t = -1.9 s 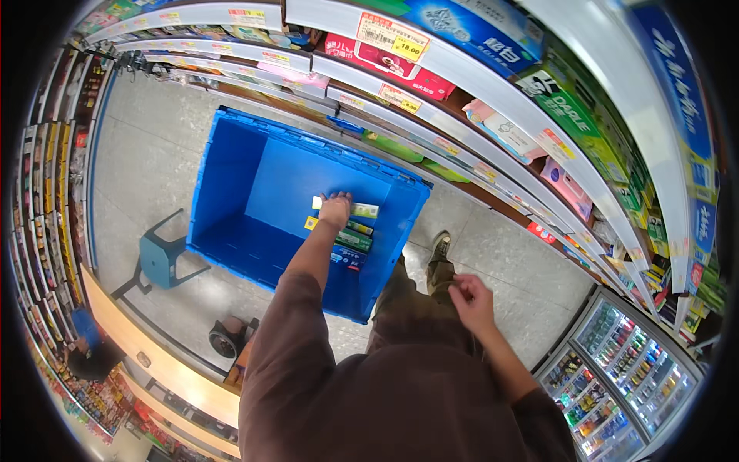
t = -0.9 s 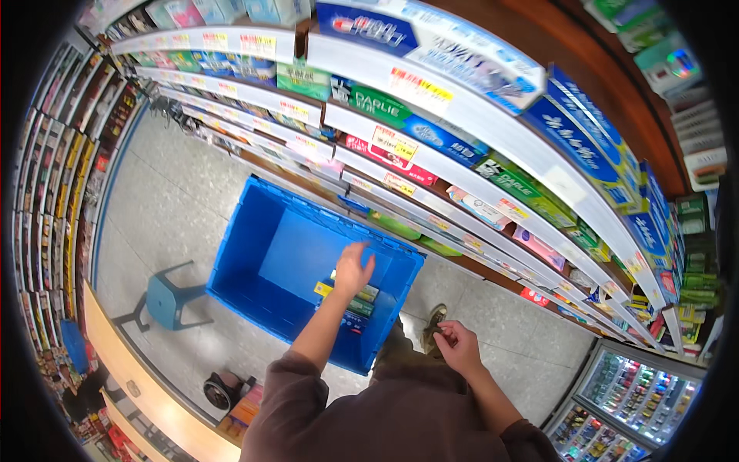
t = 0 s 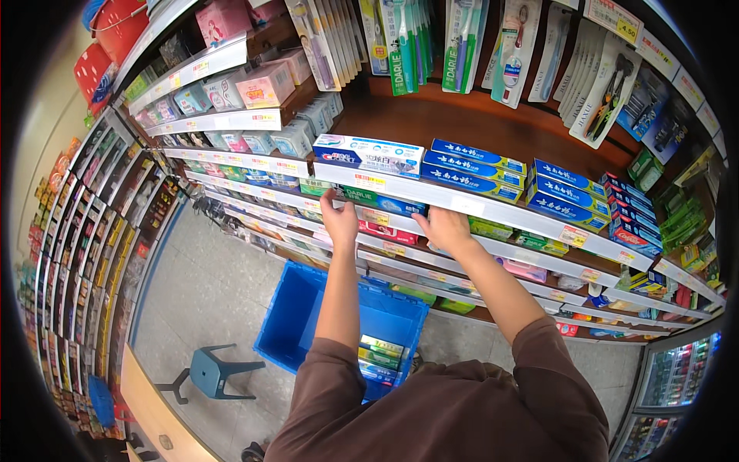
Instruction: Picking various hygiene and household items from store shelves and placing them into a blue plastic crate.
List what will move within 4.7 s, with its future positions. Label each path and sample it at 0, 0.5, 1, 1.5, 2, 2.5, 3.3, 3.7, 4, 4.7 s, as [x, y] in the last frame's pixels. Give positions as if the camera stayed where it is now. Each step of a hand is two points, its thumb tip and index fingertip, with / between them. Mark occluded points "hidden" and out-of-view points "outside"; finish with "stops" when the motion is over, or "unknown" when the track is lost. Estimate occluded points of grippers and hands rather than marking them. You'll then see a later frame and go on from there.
green and blue Darlie toothpaste box: [379, 201] [368, 203] [354, 288] [354, 332] [375, 349] [378, 351] [368, 342] stops
left hand: [349, 202]/[332, 189] [336, 210]/[323, 192] [305, 278]/[302, 261] [336, 324]/[332, 321] [357, 338]/[354, 338] [363, 347]/[349, 337] [418, 351]/[419, 346] [489, 374]/[491, 364] [512, 397]/[514, 387] [516, 419]/[517, 411]
right hand: [416, 216]/[430, 190] [419, 222]/[417, 201] [402, 293]/[409, 265] [435, 328]/[440, 318] [473, 358]/[473, 362] [475, 368]/[474, 370] [466, 354]/[467, 350] [505, 373]/[506, 367] [532, 390]/[532, 386] [544, 375]/[550, 366]

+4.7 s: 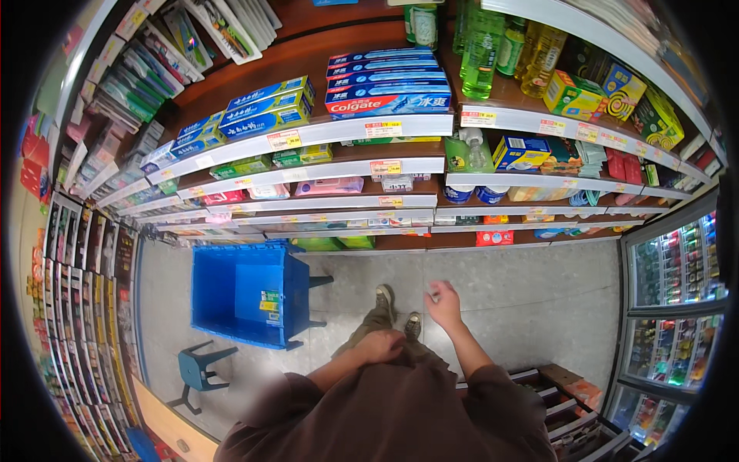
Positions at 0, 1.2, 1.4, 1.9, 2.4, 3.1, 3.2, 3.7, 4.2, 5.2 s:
small clear dental floss box: [397, 184] [396, 185] [397, 188] [392, 204] [312, 259] [293, 286] [298, 283] [308, 288] hidden hidden
left hand: [402, 349]/[404, 339] [379, 286]/[382, 275] [396, 279]/[396, 268] [402, 275]/[399, 263] [309, 264]/[307, 255] [300, 287]/[294, 287] [303, 284]/[297, 286] [312, 289]/[310, 290] [291, 271]/[292, 271] [385, 272]/[384, 265]
right hand: [427, 295]/[434, 284] [414, 198]/[409, 180] [413, 196]/[409, 183] [410, 214]/[408, 204] [341, 268]/[343, 247] [360, 305]/[363, 289] [365, 309]/[370, 295] [369, 313]/[372, 298] [367, 261]/[364, 245] [425, 206]/[423, 193]

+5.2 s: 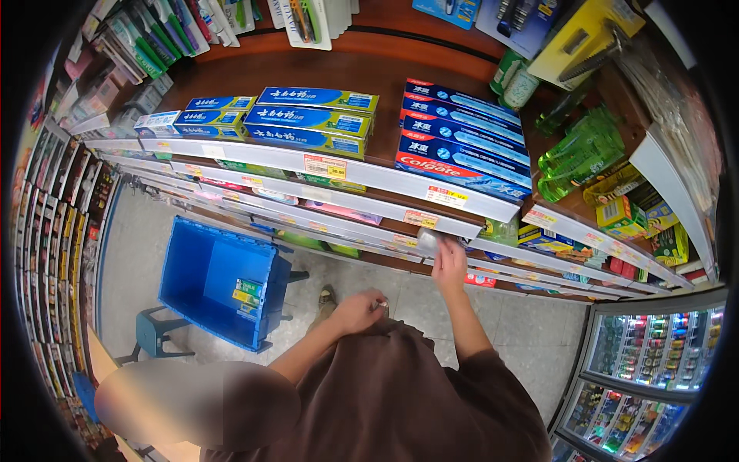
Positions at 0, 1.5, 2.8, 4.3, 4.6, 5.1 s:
small clear dental floss box: [428, 241] [288, 286] [272, 279] stops
small clear dental floss box: hidden hidden hidden [264, 276] [284, 272] [290, 274]
left hand: [383, 309]/[382, 300] [282, 288]/[283, 278] [338, 289]/[343, 282] [262, 275]/[257, 273] [280, 271]/[275, 267] [284, 282]/[283, 274]
right hand: [438, 252]/[441, 239] [347, 341]/[352, 334] [422, 236]/[430, 218] [319, 312]/[322, 298] [353, 330]/[358, 317] [347, 331]/[350, 322]

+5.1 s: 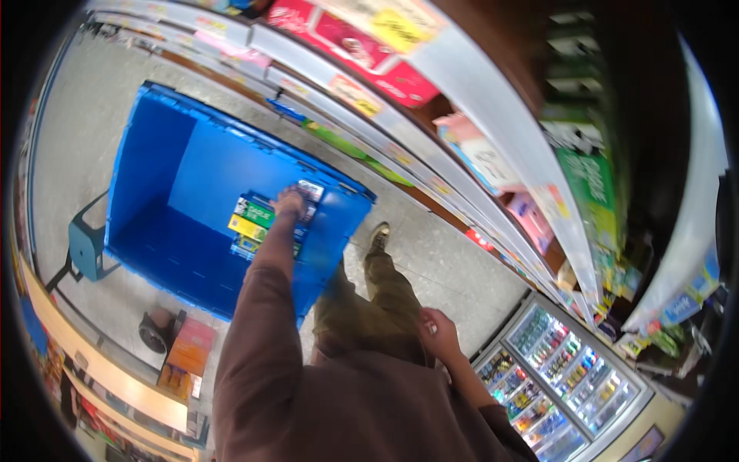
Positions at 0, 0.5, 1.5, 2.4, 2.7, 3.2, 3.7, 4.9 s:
small clear dental floss box: hidden hidden hidden [303, 231] [287, 195] [309, 193] [314, 193] [308, 198]
pink and purple wipes pack: [530, 222] [530, 222] [530, 222] [530, 222] [530, 222] [530, 222] [530, 222] [500, 191]
left hand: [300, 201]/[296, 187] [304, 219]/[309, 217] [459, 320]/[459, 312] [289, 220]/[279, 210] [280, 191]/[267, 189] [301, 191]/[296, 182] [310, 201]/[309, 182] [470, 307]/[470, 295]
right hand: [422, 322]/[426, 310] [531, 275]/[543, 269] [554, 243]/[563, 238] [405, 305]/[405, 285] [405, 314]/[404, 304] [406, 335]/[406, 330] [404, 333]/[407, 326] [530, 197]/[527, 196]

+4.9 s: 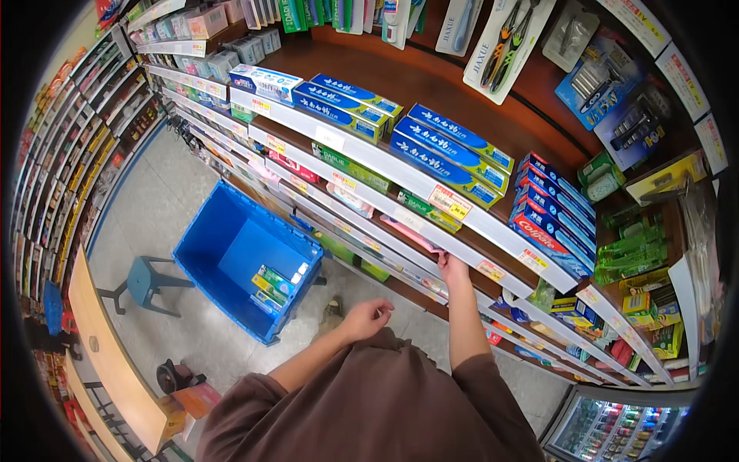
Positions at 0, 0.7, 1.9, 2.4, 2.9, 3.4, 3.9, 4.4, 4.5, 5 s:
pink and purple wipes pack: [412, 234] [349, 283] [293, 262] [290, 255] stops
pale pink wipes pack with white lid: [350, 200] [350, 200] [350, 200] [350, 200] [363, 205] [321, 253] [282, 265] [288, 268] [287, 264] [281, 261]
left hand: [391, 316]/[393, 308] [341, 283]/[349, 279] [303, 278]/[298, 268] [309, 230]/[311, 218] [356, 203]/[350, 184] [319, 259]/[312, 245] [281, 265]/[271, 259] [293, 273]/[283, 257] [291, 272]/[282, 256] [299, 258]/[301, 253]
right hand: [448, 238]/[446, 238] [370, 318]/[367, 314] [358, 349]/[362, 348] [380, 281]/[389, 273] [386, 215]/[397, 204] [348, 258]/[354, 255] [323, 305]/[328, 299] [335, 317]/[340, 312] [334, 313]/[339, 307] [319, 195]/[336, 170]

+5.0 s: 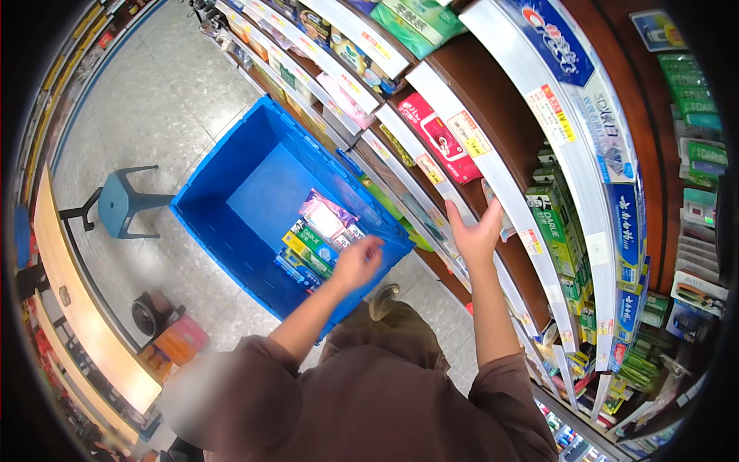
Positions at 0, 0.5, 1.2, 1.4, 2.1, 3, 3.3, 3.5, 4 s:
red wipes pack with bear picture: [439, 137] [442, 136] [439, 135] [440, 142] [491, 256] [325, 231] [338, 234] [333, 237] [333, 234]
left hand: [379, 252]/[381, 244] [377, 287]/[377, 278] [370, 283]/[371, 275] [372, 280]/[372, 270] [409, 290]/[409, 272] [326, 226]/[319, 223] [338, 238]/[332, 241] [329, 242]/[324, 248] [335, 250]/[336, 236]
right hand: [455, 204]/[492, 183] [453, 163]/[480, 149] [452, 168]/[475, 140] [461, 175]/[472, 148] [501, 286]/[521, 264] [403, 324]/[409, 312] [411, 329]/[417, 321] [411, 327]/[418, 319] [419, 337]/[428, 327]

